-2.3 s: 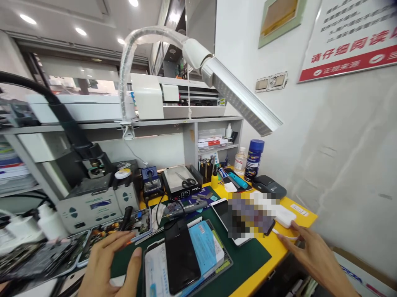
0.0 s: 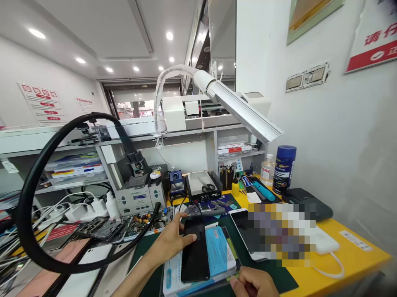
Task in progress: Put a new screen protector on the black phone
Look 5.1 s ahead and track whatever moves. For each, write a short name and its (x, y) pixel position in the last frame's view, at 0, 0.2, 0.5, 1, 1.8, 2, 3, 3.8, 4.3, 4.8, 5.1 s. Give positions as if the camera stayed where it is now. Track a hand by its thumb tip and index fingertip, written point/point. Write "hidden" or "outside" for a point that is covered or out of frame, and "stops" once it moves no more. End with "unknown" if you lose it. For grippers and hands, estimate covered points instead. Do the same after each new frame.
black phone with glossy blue back: (195, 248) (186, 244) (180, 217) (170, 215) (158, 234) (156, 234) (157, 231) (160, 234) stops
gray pen-style rotary tool: (210, 213) (210, 213) (210, 213) (210, 213) (210, 213) (201, 212) (211, 188) (194, 211) (204, 222) (199, 221) (198, 219)
left hand: (194, 232)/(187, 216) (189, 225)/(182, 209) (174, 201)/(173, 198) (166, 202)/(174, 211) (168, 208)/(171, 228) (166, 207)/(170, 228) (161, 205)/(175, 216) (162, 203)/(178, 217) (167, 204)/(181, 219) stops

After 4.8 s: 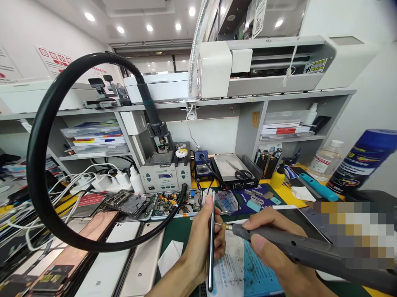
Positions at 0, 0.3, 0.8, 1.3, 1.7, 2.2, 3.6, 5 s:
gray pen-style rotary tool: (307, 252) (312, 252) (302, 250) (295, 245) (294, 241) (292, 241) (305, 242) hidden
left hand: (209, 194)/(220, 212) (206, 194)/(222, 212) (203, 193)/(221, 214) (200, 195)/(221, 214) (201, 196)/(224, 214) (202, 196)/(225, 216) (202, 197)/(224, 217) (205, 199)/(221, 238)
right hand: (250, 232)/(248, 233) (253, 230)/(248, 233) (247, 233)/(243, 233) (244, 232)/(234, 232) (248, 224)/(239, 227) (247, 226)/(239, 228) (249, 226)/(239, 226) (255, 219)/(244, 221)

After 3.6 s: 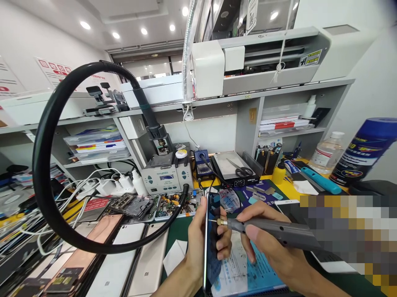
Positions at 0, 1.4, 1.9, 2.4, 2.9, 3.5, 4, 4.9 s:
black phone with glossy blue back: (212, 243) (214, 242) (214, 242) (215, 242) (215, 243) (211, 240) (207, 232) (206, 231)
gray pen-style rotary tool: (287, 233) (291, 228) (293, 231) (293, 230) (294, 229) (291, 239) (288, 261) hidden
left hand: (202, 196)/(225, 214) (205, 198)/(222, 236) (204, 199)/(222, 234) (205, 198)/(222, 237) (206, 198)/(223, 236) (201, 196)/(225, 213) (196, 193)/(221, 211) (192, 194)/(213, 210)
right hand: (247, 222)/(238, 223) (252, 215)/(243, 218) (251, 216)/(242, 219) (253, 216)/(243, 217) (253, 215)/(243, 217) (247, 227)/(239, 229) (237, 262)/(229, 260) unknown

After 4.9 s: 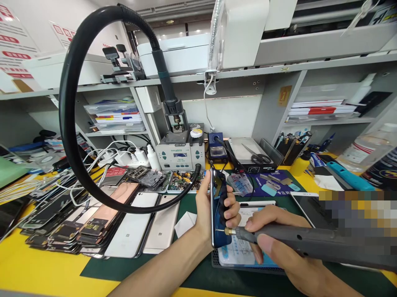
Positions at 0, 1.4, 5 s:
black phone with glossy blue back: (220, 208) (235, 207) (233, 214)
left hand: (208, 172)/(230, 190) (223, 185)/(247, 196) (232, 213)/(245, 199)

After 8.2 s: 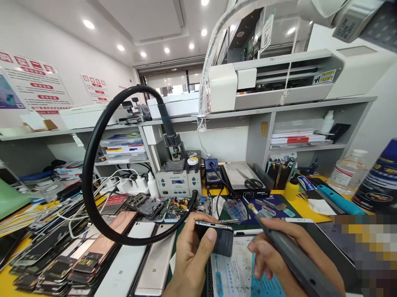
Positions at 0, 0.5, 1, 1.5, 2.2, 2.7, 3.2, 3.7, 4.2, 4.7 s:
black phone with glossy blue back: (215, 238) (221, 244) (235, 252) (232, 258) stops
gray pen-style rotary tool: (292, 256) (320, 236) (316, 225) (293, 220) (278, 217) (285, 219) (289, 220) stops
left hand: (209, 228)/(213, 226) (210, 212)/(215, 225) (226, 213)/(234, 217) (224, 227)/(233, 221) (229, 249)/(236, 232) stops
right hand: (260, 238)/(261, 221) (285, 212)/(263, 210) (282, 203)/(266, 204) (278, 200)/(262, 208) (260, 199)/(253, 216) (266, 201)/(255, 220) (268, 204)/(255, 222) stops

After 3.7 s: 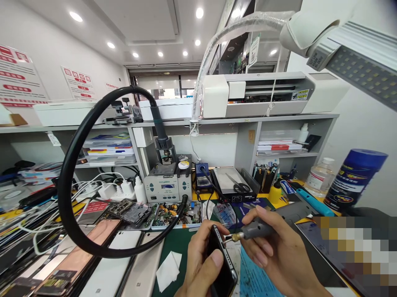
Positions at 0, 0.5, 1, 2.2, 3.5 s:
black phone with glossy blue back: (223, 263) (222, 264) (222, 263) (221, 260) (188, 230)
gray pen-style rotary tool: (275, 221) (275, 222) (276, 221) (278, 217) (295, 228)
left hand: (218, 251)/(225, 237) (218, 252)/(226, 238) (218, 251)/(225, 237) (216, 243)/(222, 233) (181, 201)/(178, 207)
right hand: (255, 207)/(244, 224) (256, 207)/(244, 223) (257, 207)/(244, 223) (261, 199)/(244, 206) (261, 206)/(248, 198)

